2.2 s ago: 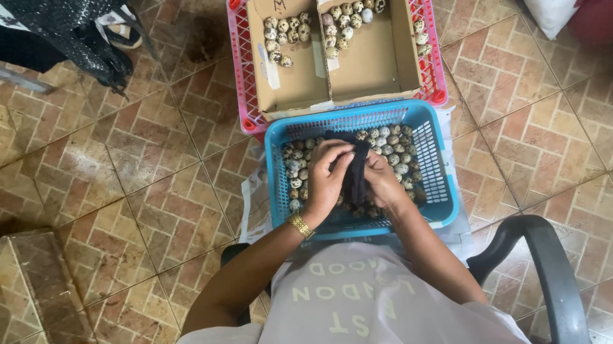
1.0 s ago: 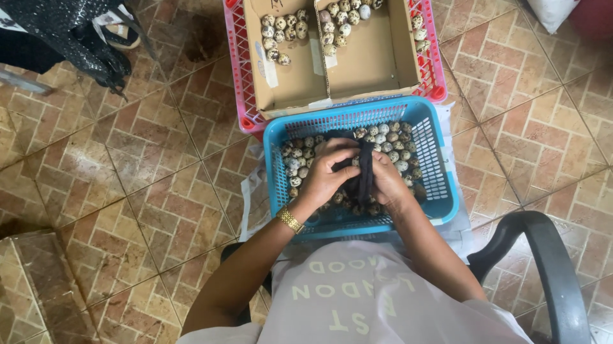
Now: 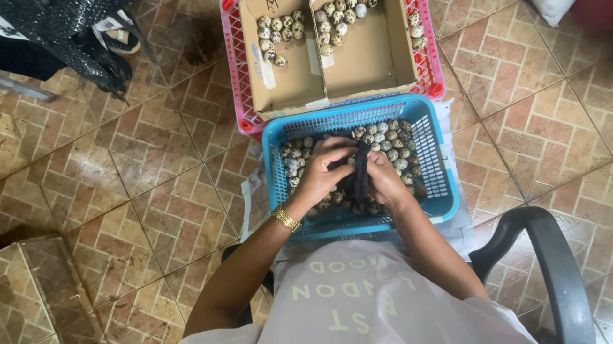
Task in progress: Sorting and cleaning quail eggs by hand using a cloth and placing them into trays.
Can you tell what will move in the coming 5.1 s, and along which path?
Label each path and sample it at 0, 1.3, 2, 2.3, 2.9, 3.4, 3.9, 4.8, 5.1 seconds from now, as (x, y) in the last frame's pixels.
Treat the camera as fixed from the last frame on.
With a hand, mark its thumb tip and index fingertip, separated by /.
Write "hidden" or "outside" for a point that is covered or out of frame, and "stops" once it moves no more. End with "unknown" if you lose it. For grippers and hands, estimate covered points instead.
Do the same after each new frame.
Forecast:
speckled quail egg: (351, 160) (348, 153) (355, 161) (349, 152) (357, 153) (347, 147) (348, 149) (351, 148) (354, 157)
left hand: (358, 167)/(360, 148) (352, 158)/(355, 142) (363, 170)/(361, 151) (354, 161)/(354, 144) (363, 164)/(359, 140) (349, 150)/(353, 136) (350, 153)/(356, 140) (352, 154)/(357, 140) (359, 163)/(361, 148)

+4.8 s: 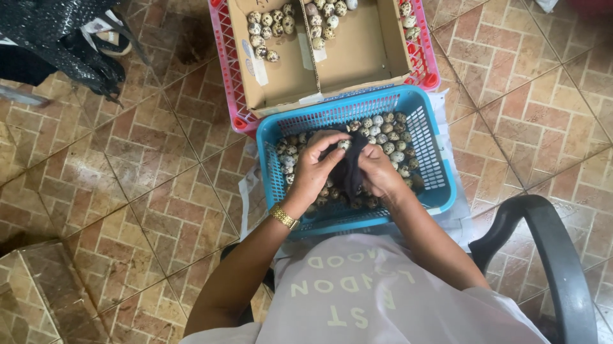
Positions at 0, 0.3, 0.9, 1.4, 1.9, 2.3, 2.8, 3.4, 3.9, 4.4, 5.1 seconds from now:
right hand: (350, 152)/(343, 155) (358, 146)/(350, 156) (359, 142)/(350, 159) (359, 142)/(348, 147) (354, 146)/(347, 145) (354, 149)/(346, 153) (352, 149)/(345, 150) (355, 146)/(351, 159) (353, 145)/(347, 152) (352, 151)/(347, 155) (351, 154)/(345, 156)

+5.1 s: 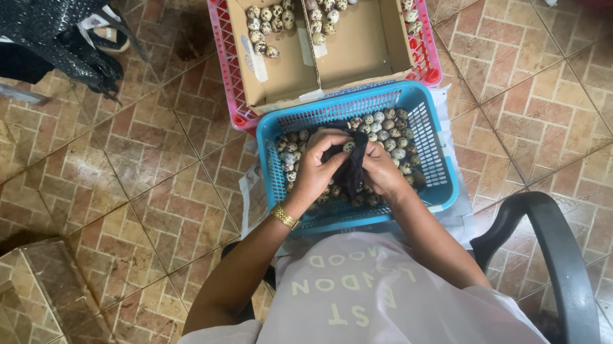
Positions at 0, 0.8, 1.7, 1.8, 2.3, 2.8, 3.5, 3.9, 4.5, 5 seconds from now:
left hand: (352, 151)/(353, 138) (348, 149)/(354, 137) (345, 145)/(344, 134) (346, 144)/(343, 135) (348, 147)/(347, 126) (345, 148)/(346, 131) (351, 155)/(345, 144) (344, 146)/(341, 138) stops
right hand: (351, 151)/(345, 154) (348, 155)/(343, 156) (348, 150)/(344, 152) (348, 149)/(346, 148) (357, 143)/(353, 138) (355, 142)/(351, 143) (351, 143)/(349, 153) (346, 146)/(345, 155) (348, 147)/(347, 155) (349, 149)/(343, 151)

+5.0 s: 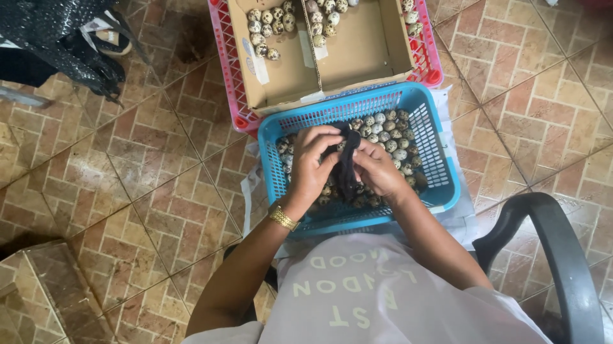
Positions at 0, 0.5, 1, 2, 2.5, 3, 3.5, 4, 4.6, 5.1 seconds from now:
speckled quail egg: (341, 146) (343, 151) (343, 152) (344, 155) (346, 154) stops
left hand: (345, 150)/(342, 140) (342, 157)/(344, 144) (339, 156)/(344, 147) (345, 157)/(346, 146) (350, 158)/(347, 147) (349, 160)/(346, 148) (353, 158)/(352, 148) stops
right hand: (349, 151)/(344, 152) (361, 146)/(348, 152) (356, 148)/(345, 154) (360, 143)/(347, 148) (361, 142)/(348, 148) (361, 143)/(351, 149) (362, 142)/(350, 145) (361, 141)/(349, 142) (366, 141)/(356, 145) (364, 141)/(356, 145)

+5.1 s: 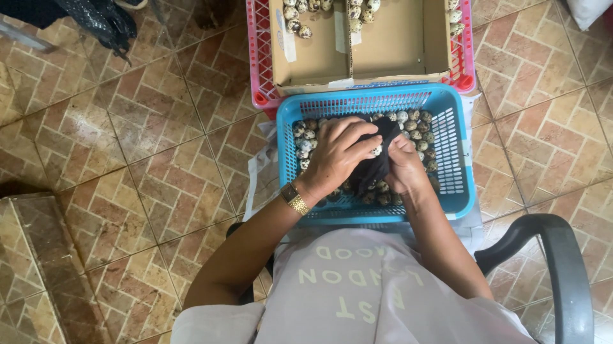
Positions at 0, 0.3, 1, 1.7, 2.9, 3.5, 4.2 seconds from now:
speckled quail egg: (375, 149) (371, 151) (369, 147) (368, 139) hidden hidden hidden
left hand: (376, 153)/(384, 138) (380, 155)/(379, 142) (373, 153)/(377, 139) (367, 147)/(370, 133) (376, 160)/(370, 146) stops
right hand: (387, 136)/(378, 139) (381, 144)/(373, 143) (385, 144)/(375, 155) (374, 144)/(371, 149) (371, 148)/(370, 155) (366, 155)/(368, 155) (374, 150)/(368, 153)

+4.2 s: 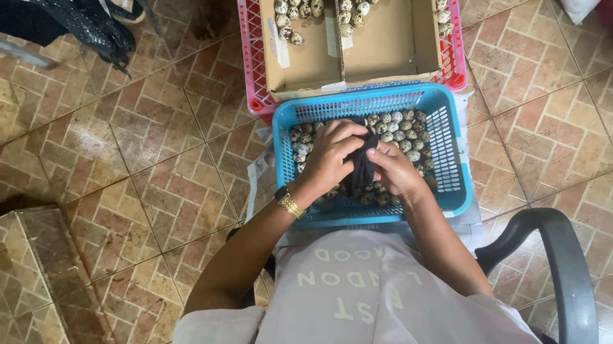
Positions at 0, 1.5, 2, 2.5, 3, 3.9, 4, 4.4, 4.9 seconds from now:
black cloth: (361, 162) (377, 144) (376, 158) (371, 164) (374, 163) (365, 163) stops
speckled quail egg: hidden (352, 132) (353, 132) (365, 149) (370, 151) (356, 149) stops
left hand: (362, 157)/(363, 149) (352, 136)/(356, 120) (352, 133)/(355, 118) (376, 158)/(370, 140) (376, 159)/(372, 143) (357, 152)/(358, 142) (359, 154)/(357, 144) stops
right hand: (369, 150)/(363, 153) (415, 135)/(391, 125) (392, 146)/(382, 133) (369, 149)/(364, 147) (369, 145)/(363, 145) (361, 143)/(359, 149) stops

